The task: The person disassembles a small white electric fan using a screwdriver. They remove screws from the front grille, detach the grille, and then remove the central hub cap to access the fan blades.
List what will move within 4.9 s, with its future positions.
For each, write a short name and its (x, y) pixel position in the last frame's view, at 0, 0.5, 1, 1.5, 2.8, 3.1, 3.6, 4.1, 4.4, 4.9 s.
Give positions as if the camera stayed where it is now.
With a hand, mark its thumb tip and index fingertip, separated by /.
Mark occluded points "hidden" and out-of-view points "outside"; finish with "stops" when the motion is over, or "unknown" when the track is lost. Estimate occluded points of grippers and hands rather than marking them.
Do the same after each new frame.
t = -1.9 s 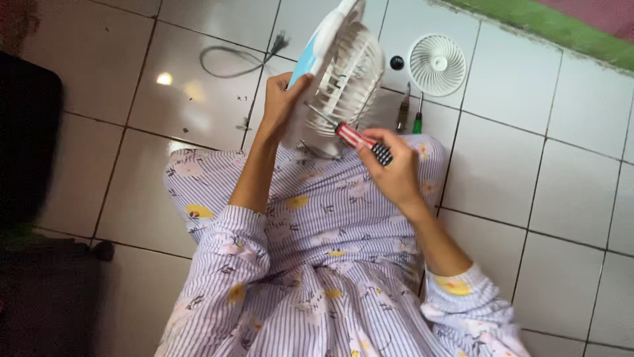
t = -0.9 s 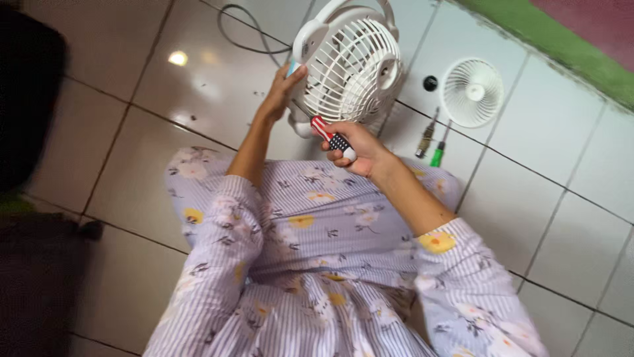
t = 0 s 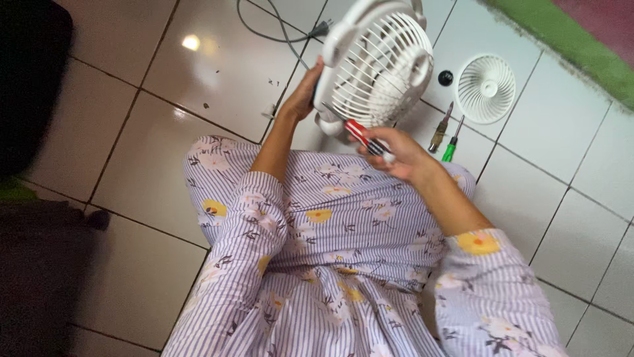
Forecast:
small white electric fan with blue trim: (374, 65) (376, 66) (369, 65) (360, 64) (354, 70) (356, 72) (358, 73) (361, 71) (359, 75) (356, 68)
screwdriver with stars-and-stripes handle: (361, 134) (385, 127) (369, 128) (363, 124) (358, 130) (352, 125) (359, 130) (356, 127) (354, 142) (358, 132)
left hand: (320, 60)/(339, 66) (342, 75)/(356, 75) (325, 62)/(337, 73) (315, 69)/(328, 70) (306, 67)/(320, 63) (311, 70)/(323, 62) (315, 74)/(327, 69) (319, 75)/(327, 67) (313, 84)/(322, 73) (307, 76)/(322, 74)
right hand: (367, 132)/(358, 140) (393, 141)/(390, 122) (374, 132)/(367, 124) (362, 141)/(365, 114) (362, 141)/(356, 119) (355, 129)/(351, 130) (359, 139)/(366, 125) (360, 150)/(363, 129) (360, 140)/(355, 144) (365, 140)/(365, 137)

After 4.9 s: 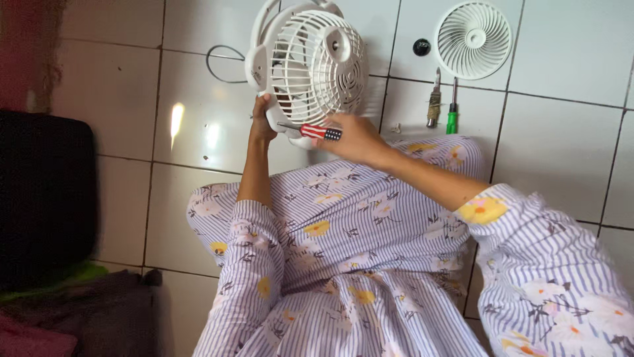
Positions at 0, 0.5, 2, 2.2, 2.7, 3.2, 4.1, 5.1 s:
small white electric fan with blue trim: (310, 69) (315, 69) (314, 73) (313, 72) (293, 78) (287, 94) (295, 91) (295, 92)
screwdriver with stars-and-stripes handle: (314, 131) (307, 126) (318, 136) (317, 135) (306, 125) (282, 119) (294, 129) (282, 131)
left hand: (266, 95)/(282, 87) (270, 94)/(283, 88) (269, 101)/(280, 89) (270, 100)/(280, 87) (276, 110)/(278, 100) (285, 131)/(302, 127) (293, 130)/(309, 129) (291, 132)/(308, 131)
right hand: (322, 136)/(323, 134) (317, 135)/(318, 124) (323, 144)/(321, 131) (320, 140)/(320, 133) (309, 132)/(313, 129) (274, 123)/(275, 97) (303, 144)/(297, 140) (287, 141)/(270, 130)

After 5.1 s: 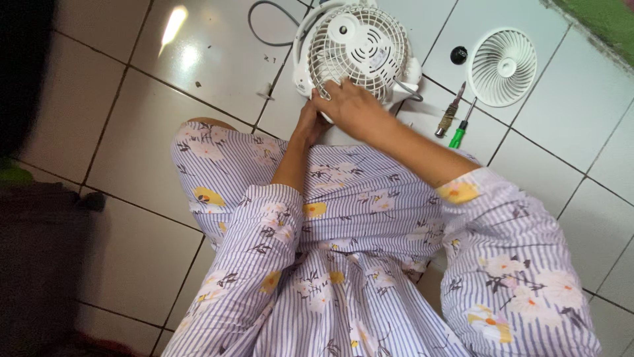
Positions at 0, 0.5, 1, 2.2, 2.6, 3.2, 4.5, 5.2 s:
screwdriver with stars-and-stripes handle: (326, 97) (327, 99) (325, 94) hidden (334, 107) (336, 108) (336, 111) (341, 104)
left hand: (313, 91)/(327, 95) (313, 90)/(328, 93) (310, 88)/(328, 93) (319, 111)/(312, 105) (329, 121)/(331, 111) (334, 121)/(332, 109) (337, 122)/(335, 110) (334, 115)/(338, 100)
right hand: (327, 110)/(313, 91) (332, 113)/(320, 107) (327, 109)/(319, 95) (337, 112)/(331, 109) (334, 123)/(333, 97) (338, 122)/(327, 101) (337, 120)/(329, 104) (340, 106)/(345, 89)

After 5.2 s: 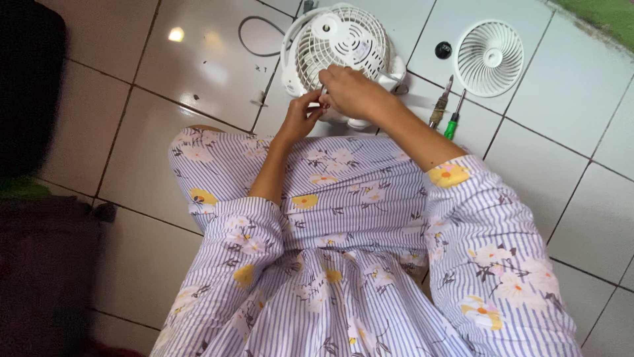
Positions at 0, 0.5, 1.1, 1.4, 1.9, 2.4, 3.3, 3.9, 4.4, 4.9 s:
small white electric fan with blue trim: (339, 60) (339, 60) (339, 60) (341, 55) (367, 58) (383, 45) (410, 50) (421, 49) (424, 49) (430, 53)
screwdriver with stars-and-stripes handle: (324, 99) (321, 103) (383, 97) (425, 81) (402, 86) (404, 77) (403, 61) (400, 72) stops
left hand: (323, 110)/(325, 95) (323, 115)/(322, 95) (302, 119)/(303, 123) (280, 72)/(295, 76) (326, 39)/(329, 33) outside (374, 84)/(377, 52) (368, 83)/(369, 42) (369, 73)/(372, 44) (373, 69)/(378, 41)
right hand: (324, 102)/(328, 84) (324, 112)/(299, 95) (379, 102)/(388, 80) (462, 50)/(455, 49) (383, 102)/(393, 77) (382, 83)/(399, 72) (377, 69)/(401, 55) (387, 72)/(405, 58) (389, 72)/(406, 59) (394, 72)/(407, 55)

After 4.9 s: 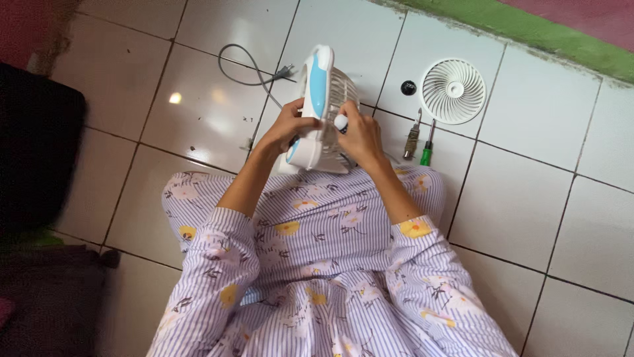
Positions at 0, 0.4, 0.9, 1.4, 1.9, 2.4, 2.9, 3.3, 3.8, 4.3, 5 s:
small white electric fan with blue trim: (323, 107) (311, 88) (329, 94) (342, 114) (310, 108) (291, 101) (288, 98) (309, 98) (296, 93) (287, 79) (275, 70)
screwdriver with stars-and-stripes handle: (341, 124) (358, 132) (404, 124) (386, 108) (397, 120) (389, 128) (408, 90) (361, 59) (309, 77) (347, 116) (281, 133)
left hand: (319, 127)/(322, 106) (342, 135)/(335, 105) (310, 115)/(315, 92) (299, 120)/(306, 98) (310, 136)/(314, 113) (333, 159)/(333, 135) (323, 160)/(332, 138) (302, 158)/(313, 124) (295, 106)/(287, 76) (262, 121)/(272, 89) (236, 85)/(252, 85)
right hand: (337, 127)/(343, 113) (347, 130)/(357, 121) (413, 105)/(425, 95) (420, 103)/(425, 99) (427, 109)/(434, 107) (397, 118)/(413, 109) (384, 81)/(397, 81) (337, 67)/(347, 65) (285, 81)/(296, 75) (365, 112)/(373, 101) (281, 140)/(292, 131)

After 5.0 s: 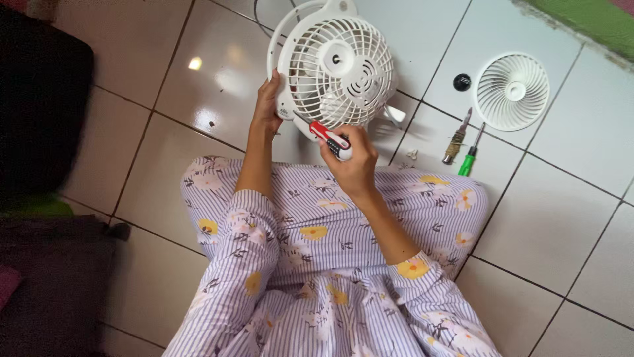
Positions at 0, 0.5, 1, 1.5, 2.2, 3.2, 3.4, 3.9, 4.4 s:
small white electric fan with blue trim: (335, 73) (343, 80) (338, 76) (339, 70) (341, 75) (344, 82) (339, 80) (350, 73) (345, 79)
screwdriver with stars-and-stripes handle: (325, 135) (317, 136) (305, 119) (314, 117) (320, 126) (315, 129) (311, 127) (318, 122) (326, 138)
left hand: (275, 71)/(290, 69) (281, 78)/(291, 66) (275, 73)/(290, 66) (277, 70)/(294, 75) (285, 72)/(299, 74) (302, 81)/(304, 81) (300, 77)/(303, 72) (306, 73)/(309, 69) (308, 76)/(308, 66)
right hand: (324, 142)/(337, 134) (315, 141)/(328, 131) (304, 124)/(316, 122) (319, 129)/(321, 121) (322, 136)/(324, 130) (326, 146)/(329, 130) (321, 139)/(324, 122) (325, 137)/(331, 126) (327, 134)/(323, 137)

